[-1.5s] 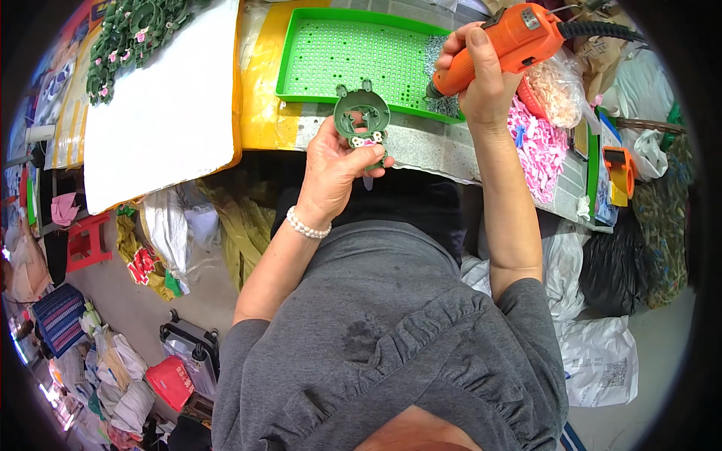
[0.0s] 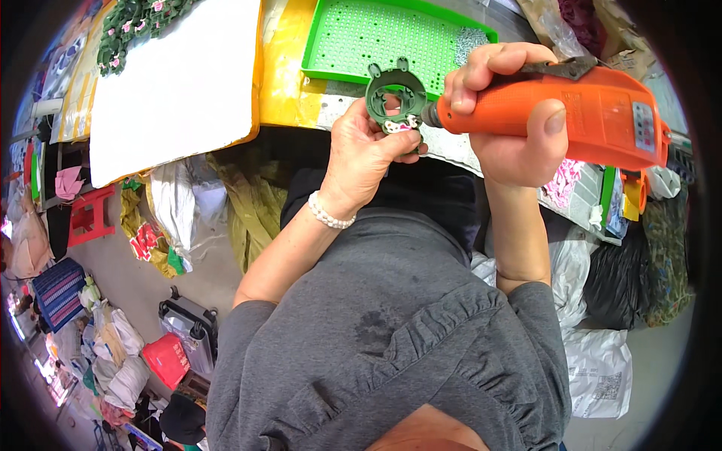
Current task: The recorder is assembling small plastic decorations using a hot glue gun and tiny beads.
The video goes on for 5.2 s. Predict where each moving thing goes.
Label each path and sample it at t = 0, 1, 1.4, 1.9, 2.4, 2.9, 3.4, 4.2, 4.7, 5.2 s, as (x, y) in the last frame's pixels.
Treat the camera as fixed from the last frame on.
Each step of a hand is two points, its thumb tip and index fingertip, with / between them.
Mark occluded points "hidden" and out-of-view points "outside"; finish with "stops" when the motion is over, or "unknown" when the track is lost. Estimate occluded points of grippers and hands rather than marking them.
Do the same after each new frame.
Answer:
orange electric screwdriver: (553, 113) (562, 47) (546, 49) (539, 52) (557, 58) (564, 148) (549, 148) (561, 90) (540, 63) (547, 72)
green plastic ring-shaped toy frame: (397, 101) (393, 105) (387, 105) (387, 106) (396, 114) (419, 117) (421, 117) (332, 114) (116, 215) hidden
left hand: (416, 132)/(401, 106) (412, 137)/(403, 98) (411, 140)/(399, 97) (410, 138)/(399, 103) (415, 146)/(403, 115) (438, 147)/(424, 119) (439, 145)/(432, 118) (354, 151)/(320, 106) (131, 209)/(100, 255) (142, 74)/(108, 80)
right hand: (574, 130)/(503, 62) (585, 75)/(570, 26) (518, 28)/(506, 14) (531, 36)/(502, 23) (579, 46)/(532, 17) (633, 227)/(546, 81) (608, 218)/(521, 84) (599, 81)/(547, 28) (541, 47)/(515, 15) (534, 61)/(521, 27)

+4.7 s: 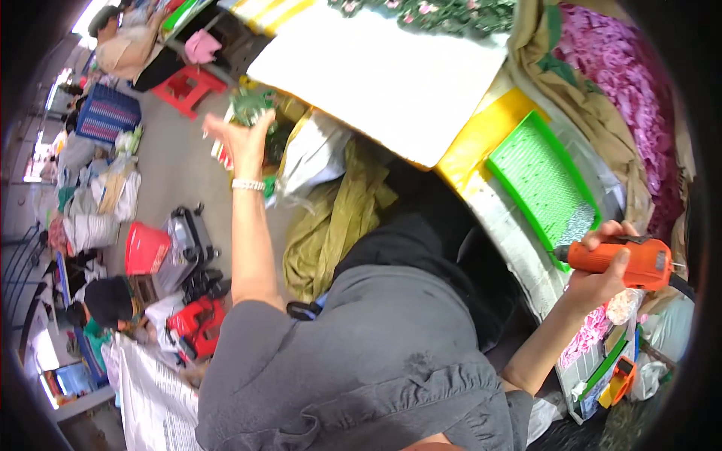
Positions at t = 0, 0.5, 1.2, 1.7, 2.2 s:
orange electric screwdriver: (618, 259) (618, 266) (615, 268) (618, 262) (632, 244)
green plastic ring-shaped toy frame: hidden (442, 1) (442, 1) outside (503, 88)
left hand: (270, 116)/(207, 117) (387, 42)/(358, 14) (442, 17)/(423, 5) (447, 12)/outside (503, 112)/(504, 99)
right hand: (625, 251)/(624, 222) (617, 256)/(623, 231) (609, 254)/(618, 236) (610, 246)/(620, 229) (627, 224)/(628, 211)

